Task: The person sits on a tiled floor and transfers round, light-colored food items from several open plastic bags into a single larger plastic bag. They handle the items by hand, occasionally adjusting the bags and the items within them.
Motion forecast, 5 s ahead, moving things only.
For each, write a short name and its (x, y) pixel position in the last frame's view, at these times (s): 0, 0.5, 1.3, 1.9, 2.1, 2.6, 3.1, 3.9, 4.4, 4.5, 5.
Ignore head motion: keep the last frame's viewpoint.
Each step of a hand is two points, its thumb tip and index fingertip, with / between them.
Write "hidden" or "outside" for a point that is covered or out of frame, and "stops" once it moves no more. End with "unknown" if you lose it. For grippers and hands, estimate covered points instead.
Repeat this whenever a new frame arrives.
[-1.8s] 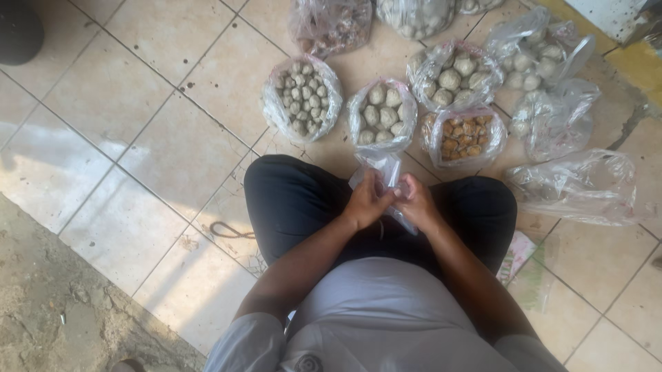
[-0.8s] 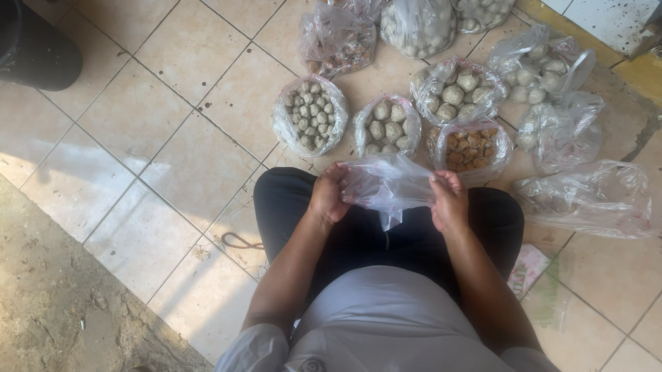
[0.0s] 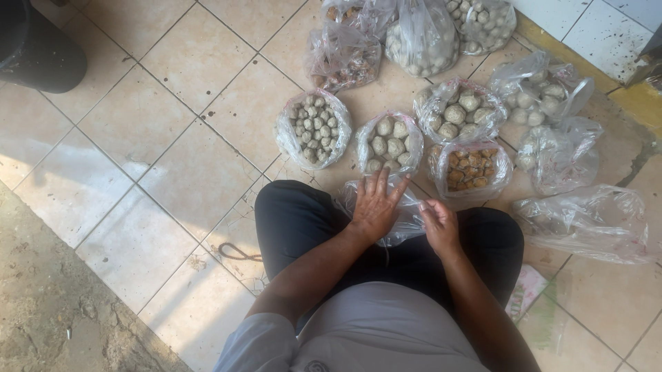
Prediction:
empty clear plastic bag: (398, 212) (403, 210) (400, 199) (402, 203) (405, 207) (398, 203) (400, 202) (386, 207) (391, 212) (383, 210) (382, 209)
left hand: (398, 209)/(409, 171) (388, 198)/(390, 167) (371, 173)/(366, 164) (377, 177)/(376, 175) (384, 183)/(375, 173) (385, 182)/(382, 174) (386, 185)/(390, 180) (389, 213)/(399, 221) (386, 208)/(387, 181) (367, 188)/(370, 173) (368, 199)/(367, 190)
right hand: (420, 205)/(417, 206) (423, 200)/(433, 182) (422, 210)/(435, 199) (462, 184)/(449, 185) (469, 191)/(470, 185) (386, 217)/(394, 206) (394, 208)/(395, 202) (409, 208)/(414, 197) (393, 221)/(397, 197) (405, 235)/(397, 214) (422, 152)/(433, 135)

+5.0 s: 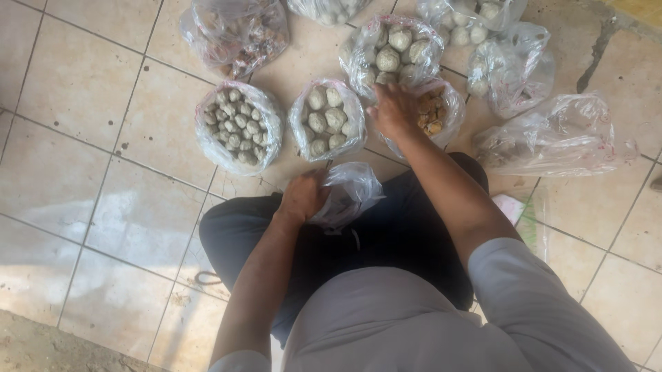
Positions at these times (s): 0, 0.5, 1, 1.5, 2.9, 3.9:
empty clear plastic bag: (346, 194) (342, 192) (344, 191) (350, 188) (335, 177) (339, 178)
bag of brown fried pieces: (429, 114) (429, 114) (417, 125) (416, 130) (407, 129) (410, 137)
open bag of large meatballs: (393, 55) (397, 60) (387, 69) stops
left hand: (328, 190)/(324, 179) (324, 184)/(323, 167) (326, 180)/(323, 165) (358, 191)/(348, 169) (387, 131)/(368, 123) (380, 132)/(368, 123)
right hand: (370, 112)/(375, 88) (341, 70)/(345, 52) (430, 102)/(445, 86) (451, 110)/(464, 97) (426, 114)/(435, 103) (431, 115)/(433, 112)

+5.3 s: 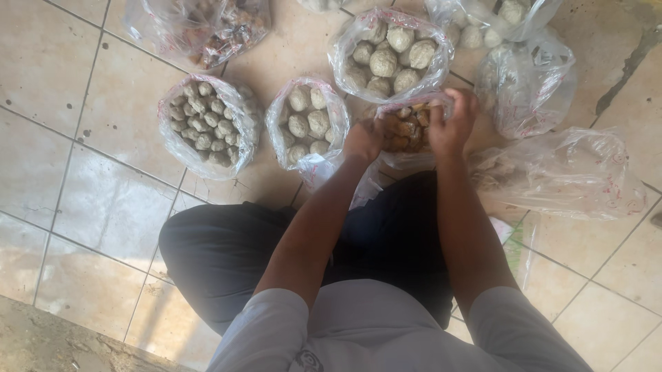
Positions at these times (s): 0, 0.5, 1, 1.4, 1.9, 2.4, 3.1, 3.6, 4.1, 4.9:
empty clear plastic bag: (336, 178) (359, 164) (344, 138) (340, 132) (328, 182) (337, 175) (340, 170) (371, 179) (372, 173) (340, 174)
bag of brown fried pieces: (409, 129) (407, 126) (407, 126) (407, 126) (407, 126) (411, 126) (408, 127) (407, 130) (412, 117) (408, 114)
open bag of large meatballs: (391, 57) (389, 47) (384, 45) (360, 31) (370, 46) stops
left hand: (381, 114)/(378, 126) (364, 85)/(339, 68) (337, 45)/(333, 47) (313, 34)/(306, 39) (377, 185)/(372, 186) (385, 131)/(380, 136) (381, 122)/(377, 111) (380, 124)/(376, 120) (384, 100)/(381, 101) (384, 147)/(376, 153)
right hand: (436, 99)/(446, 89) (427, 54)/(455, 33) (429, 43)/(431, 28) (410, 10)/outside (454, 109)/(468, 97) (424, 82)/(425, 86) (414, 95)/(420, 84) (414, 70)/(416, 67) (447, 110)/(448, 96) (438, 126)/(448, 120)

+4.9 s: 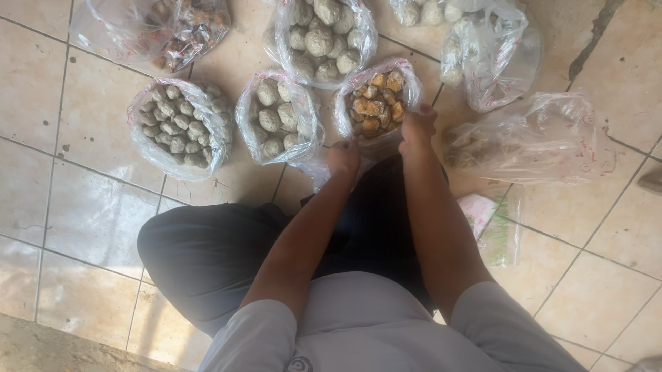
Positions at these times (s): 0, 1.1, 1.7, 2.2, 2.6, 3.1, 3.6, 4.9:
empty clear plastic bag: (316, 168) (357, 158) (350, 170) (294, 196) (297, 197) (305, 197) stops
open bag of medium meatballs: (277, 117) (277, 117) (277, 117) (284, 125) (292, 124) (300, 128) stops
left hand: (356, 138)/(350, 144) (350, 137)/(352, 133) (340, 159)/(331, 159) (268, 171)/(252, 166) (270, 169)/(267, 169) (273, 165)/(277, 159) (271, 162)/(271, 164) (278, 163)/(283, 160)
right hand: (406, 111)/(417, 105) (395, 122)/(414, 106) (372, 116)/(388, 96) (315, 139)/(313, 119) (320, 130)/(317, 123) (325, 137)/(317, 132) (318, 157)/(312, 162) (320, 156)/(316, 156)

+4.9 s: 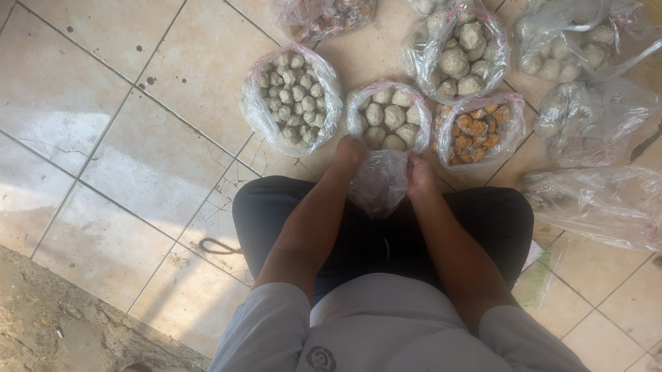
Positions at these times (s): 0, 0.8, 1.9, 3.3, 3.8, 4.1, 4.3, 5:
left hand: (361, 145)/(365, 144) (360, 127)/(344, 117) (359, 115)/(341, 113) (353, 118)/(339, 107) (353, 118)/(340, 107) (353, 117)/(340, 107) (353, 119)/(340, 108) (360, 114)/(338, 107)
right hand: (410, 152)/(402, 150) (358, 100)/(349, 88) (352, 99)/(346, 93) (345, 91)/(346, 89) stops

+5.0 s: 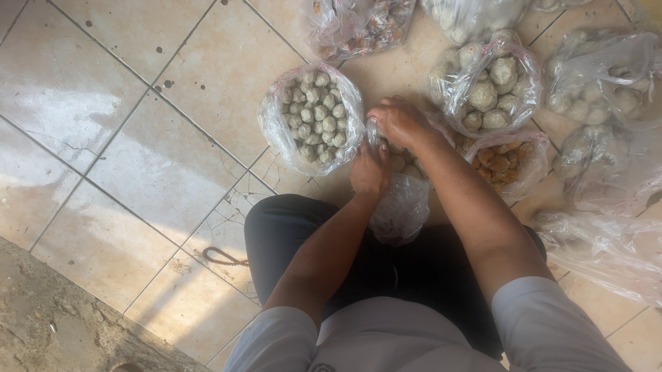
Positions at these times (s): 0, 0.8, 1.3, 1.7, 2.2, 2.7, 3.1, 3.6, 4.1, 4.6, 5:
empty clear plastic bag: (399, 210) (399, 209) (400, 209) (400, 209) (400, 208) (394, 206) (399, 219) (453, 267) (442, 293) (436, 218) (450, 214)
open bag of medium meatballs: (403, 151) (401, 144) (403, 144) (403, 144) (402, 144) (406, 146) (412, 169) (412, 169) (412, 169) hidden hidden
left hand: (385, 147)/(363, 136) (380, 146)/(366, 138) (381, 145)/(366, 138) (380, 146)/(367, 137) (378, 148)/(365, 139) (372, 154)/(359, 148) (405, 195)/(392, 180) (424, 261)/(431, 242) (423, 314)/(431, 276) (409, 266)/(412, 236) (402, 267)/(405, 258)
right hand: (375, 121)/(371, 118) (418, 128)/(416, 107) (416, 124)/(415, 111) (417, 123)/(413, 113) (419, 120)/(413, 108) (422, 92)/(422, 81) (443, 193)/(448, 175) (469, 279)/(497, 261) (494, 266)/(505, 261) (403, 231)/(398, 223) (407, 201)/(400, 186)

